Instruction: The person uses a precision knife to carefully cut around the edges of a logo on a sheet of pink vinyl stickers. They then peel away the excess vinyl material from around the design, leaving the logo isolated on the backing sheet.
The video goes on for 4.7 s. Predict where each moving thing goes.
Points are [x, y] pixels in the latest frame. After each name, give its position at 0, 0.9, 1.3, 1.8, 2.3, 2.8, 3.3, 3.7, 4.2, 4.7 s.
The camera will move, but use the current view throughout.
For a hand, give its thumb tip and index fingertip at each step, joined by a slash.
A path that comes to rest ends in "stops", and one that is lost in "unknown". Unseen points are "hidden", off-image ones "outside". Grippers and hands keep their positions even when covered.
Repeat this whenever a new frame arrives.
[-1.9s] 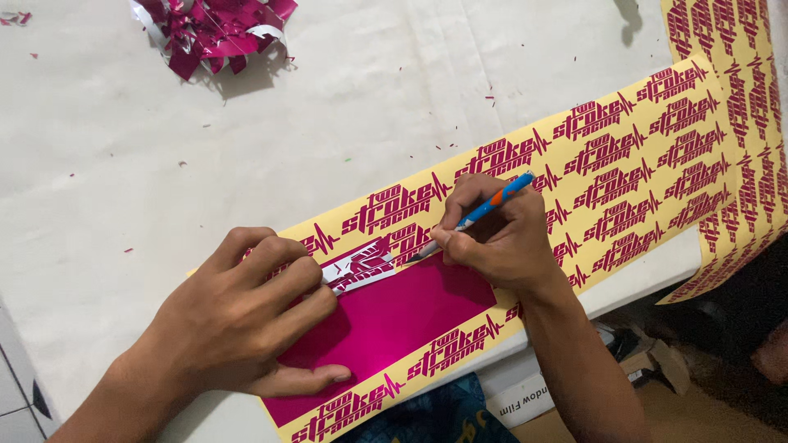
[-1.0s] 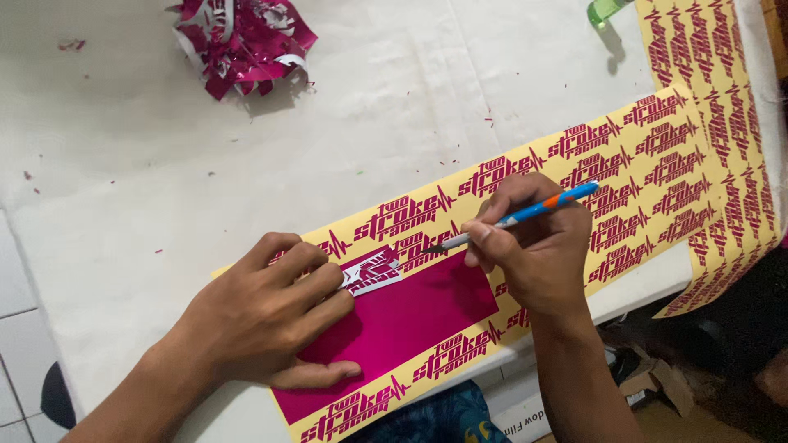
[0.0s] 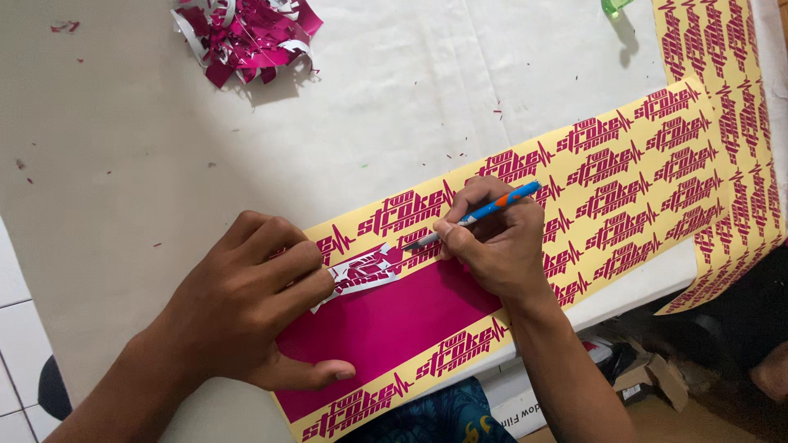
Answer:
blue and orange precision knife: [474, 215] [487, 216] [498, 202] [467, 222] [466, 223] [471, 219] [463, 230] [462, 232] [456, 235] [459, 230]
long strip of excess pink vinyl with white underside: [361, 272] [354, 278] [351, 271] [338, 281] [331, 280] [330, 276] [332, 276] [320, 276] [315, 280] [303, 284]
left hand: [359, 383]/[325, 287] [351, 382]/[300, 291] [350, 370]/[284, 297] [337, 367]/[268, 302] [327, 359]/[265, 301] [331, 313]/[254, 290] [302, 250]/[255, 271] [265, 243]/[250, 268] [255, 278]/[232, 284] [215, 304]/[221, 292]
right hand: [437, 217]/[452, 221] [450, 221]/[468, 219] [459, 204]/[475, 202] [431, 224]/[446, 228] [430, 224]/[445, 228] [432, 224]/[450, 226] [425, 234]/[441, 236] [424, 237]/[440, 238] [418, 240]/[433, 241] [423, 239]/[439, 237]

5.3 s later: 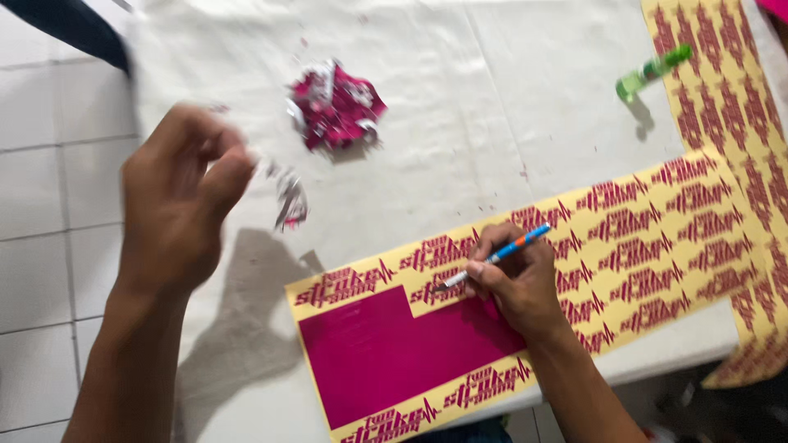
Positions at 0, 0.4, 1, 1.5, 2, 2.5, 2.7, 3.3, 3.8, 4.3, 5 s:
blue and orange precision knife: [495, 257] [511, 253] [624, 292] [589, 294] [593, 289] [574, 284] [565, 270] [566, 259] [563, 267] [560, 268] [574, 259]
long strip of excess pink vinyl with white underside: [287, 197] [324, 106] hidden hidden hidden hidden hidden hidden hidden hidden hidden
small piece of excess pink vinyl with white underside: [462, 315] [462, 315] [462, 315] [462, 315] [462, 315] [462, 315] [462, 315] [462, 315] [462, 315] [474, 300] [476, 302]
left hand: [249, 151]/[231, 163] [318, 83]/[323, 88] [342, 73]/[325, 81] [409, 214]/[407, 186] [434, 302]/[439, 255] [444, 284]/[444, 254] [456, 301]/[448, 265] [468, 334]/[493, 304] [509, 344]/[520, 319] [524, 362]/[521, 312] [501, 360]/[505, 318]
right hand: [469, 262]/[478, 263] [486, 252]/[496, 256] [600, 290]/[617, 289] [567, 288]/[574, 289] [569, 288]/[576, 287] [540, 282]/[558, 280] [534, 273]/[545, 268] [536, 261]/[548, 260] [534, 272]/[544, 268] [534, 273]/[541, 270] [549, 259]/[559, 257]

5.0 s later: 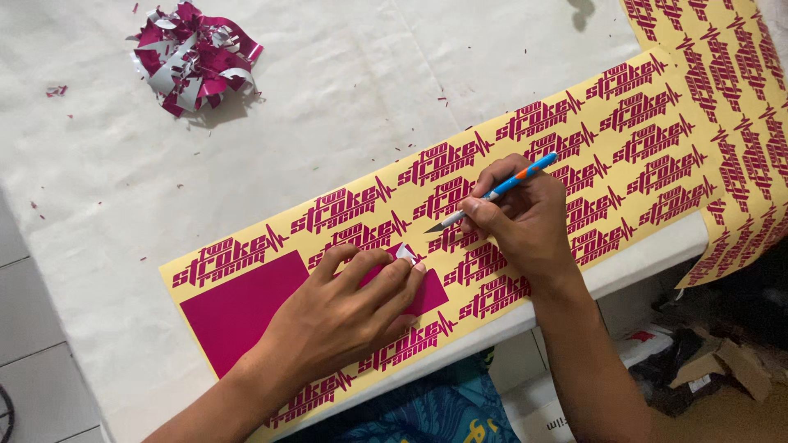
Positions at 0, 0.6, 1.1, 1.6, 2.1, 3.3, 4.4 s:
blue and orange precision knife: [492, 194] [495, 187] [478, 216] [474, 222] [478, 221] [464, 222] [459, 217]
small piece of excess pink vinyl with white underside: [404, 256] [402, 262] [402, 262] [401, 267] [395, 271] [385, 272] [383, 273]
left hand: [419, 316]/[418, 270] [414, 326]/[396, 283] [412, 332]/[389, 293] [400, 358]/[391, 287] [397, 348]/[380, 296] [382, 335]/[364, 303] [381, 336]/[359, 304]
right hand: [465, 199]/[476, 194] [471, 191]/[481, 189] [447, 218]/[462, 215] [445, 225]/[458, 223] [448, 225]/[464, 223] [434, 224]/[448, 224] [430, 224]/[443, 219]

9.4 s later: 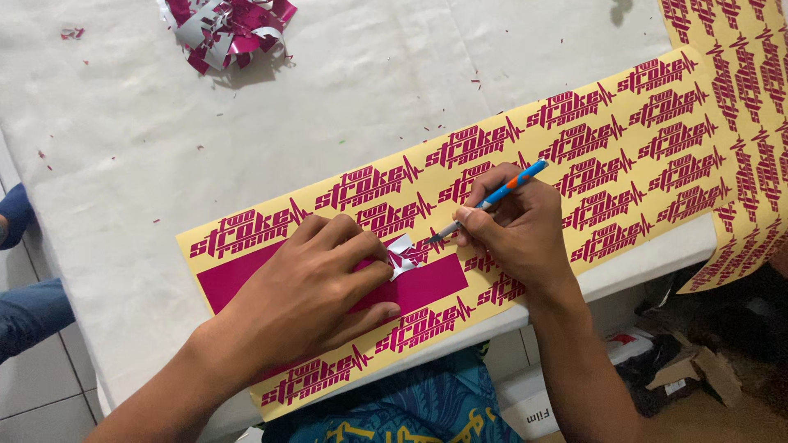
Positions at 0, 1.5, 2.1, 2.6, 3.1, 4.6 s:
blue and orange precision knife: [488, 202] [487, 201] [487, 203] [489, 201] [505, 195] [480, 216]
small piece of excess pink vinyl with white underside: [401, 255] [400, 255] [400, 256] [400, 256] [398, 256] [381, 261]
left hand: [401, 309]/[379, 279] [400, 311]/[378, 280] [400, 311]/[378, 279] [402, 312]/[377, 280] [402, 312]/[377, 279] [393, 318]/[354, 279]
right hand: [457, 208]/[470, 204] [456, 207]/[469, 203] [456, 209]/[468, 203] [459, 205]/[472, 201] [480, 196]/[489, 194] [447, 220]/[463, 217]

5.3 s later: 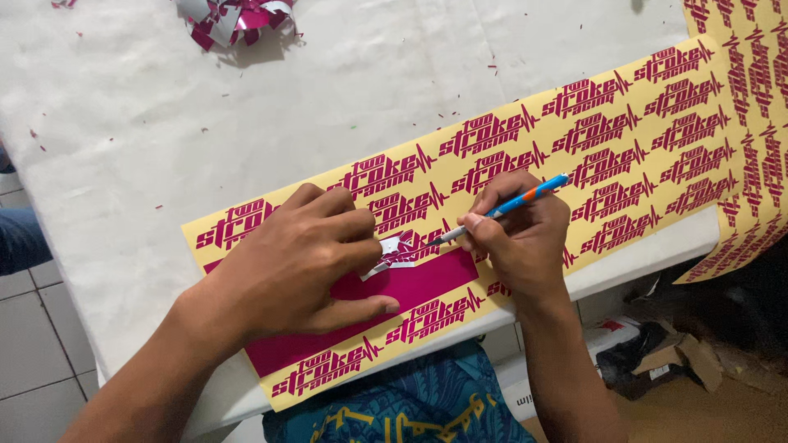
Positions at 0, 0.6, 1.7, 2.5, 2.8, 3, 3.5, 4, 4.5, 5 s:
blue and orange precision knife: [499, 210] [490, 211] [484, 203] stops
left hand: [402, 309]/[363, 271] [397, 312]/[352, 277] [392, 314]/[340, 277] [388, 316]/[345, 274] stops
right hand: [464, 213]/[482, 215] [458, 212]/[471, 211] [449, 203]/[467, 205] [451, 202]/[466, 203] [452, 203]/[465, 205] [452, 203]/[468, 205] [452, 202]/[466, 203] [454, 202]/[469, 201] [452, 202]/[466, 203] [450, 204]/[462, 205]

